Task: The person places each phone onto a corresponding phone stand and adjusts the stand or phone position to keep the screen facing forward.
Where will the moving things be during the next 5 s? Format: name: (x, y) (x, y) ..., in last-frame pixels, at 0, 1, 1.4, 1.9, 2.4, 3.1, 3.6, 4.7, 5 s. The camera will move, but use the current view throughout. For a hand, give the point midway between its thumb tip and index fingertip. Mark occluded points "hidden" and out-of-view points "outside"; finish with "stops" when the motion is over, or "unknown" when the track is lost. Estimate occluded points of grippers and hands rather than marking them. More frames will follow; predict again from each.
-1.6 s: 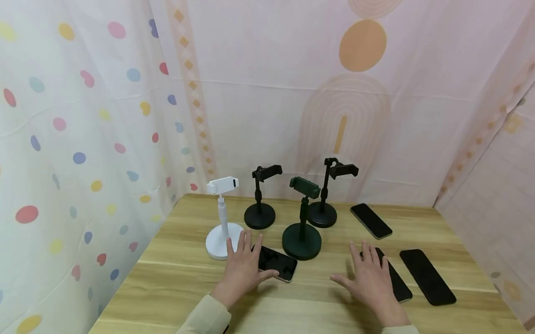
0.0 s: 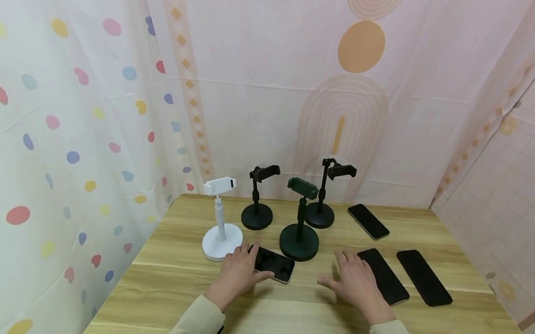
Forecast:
left hand: (254, 256) (269, 232) (271, 220) (278, 199) (288, 185) (294, 184) (293, 185) stops
right hand: (314, 263) (313, 267) (314, 274) (315, 279) (315, 281) (316, 280) (316, 281) (310, 280) (296, 279)

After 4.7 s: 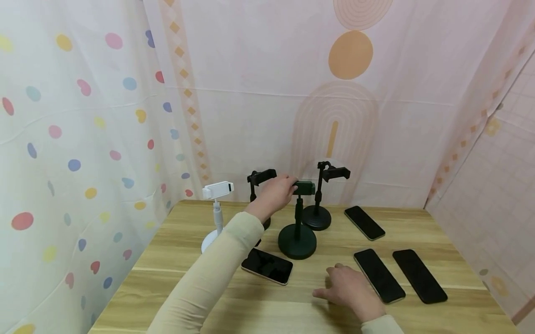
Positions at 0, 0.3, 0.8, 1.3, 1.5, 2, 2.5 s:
right hand: (308, 282) (295, 280) (276, 274) (266, 268) (263, 269) (259, 271) (258, 270)

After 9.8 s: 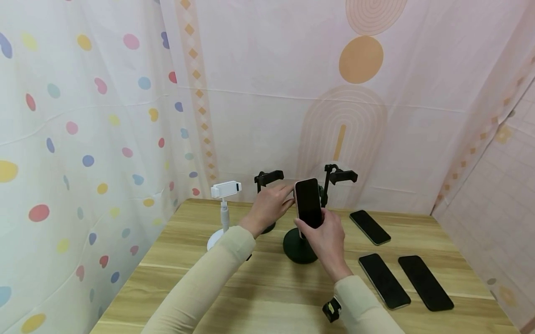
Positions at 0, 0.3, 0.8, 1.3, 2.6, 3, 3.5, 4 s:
right hand: (294, 214) (293, 210) (293, 205) (293, 202) (295, 202) (295, 203) (303, 195) (303, 184)

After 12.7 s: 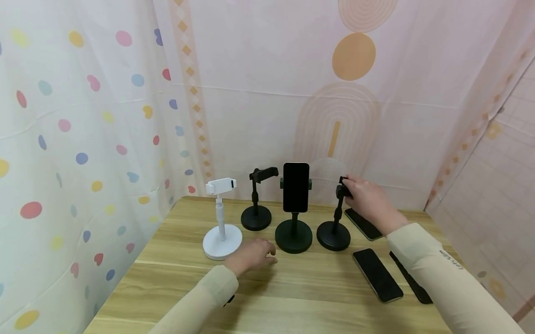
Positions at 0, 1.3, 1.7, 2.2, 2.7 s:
right hand: (332, 188) (333, 184) (341, 184) (350, 190) (355, 202)

